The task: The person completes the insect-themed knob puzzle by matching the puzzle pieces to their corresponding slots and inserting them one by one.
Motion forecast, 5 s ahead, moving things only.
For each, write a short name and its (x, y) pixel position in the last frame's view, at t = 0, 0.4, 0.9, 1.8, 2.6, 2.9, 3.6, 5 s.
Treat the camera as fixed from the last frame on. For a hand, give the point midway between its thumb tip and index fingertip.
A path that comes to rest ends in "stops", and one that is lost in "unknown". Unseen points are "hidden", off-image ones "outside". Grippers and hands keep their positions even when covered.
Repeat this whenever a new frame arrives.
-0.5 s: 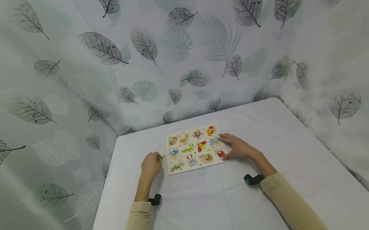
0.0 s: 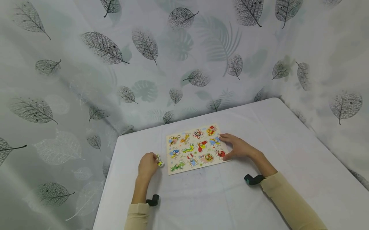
green and yellow caterpillar puzzle piece: (160, 161) (161, 160) (170, 157) (181, 151) (190, 148) stops
left hand: (159, 160) (160, 159) (167, 156) (179, 152) (186, 150) (188, 150) stops

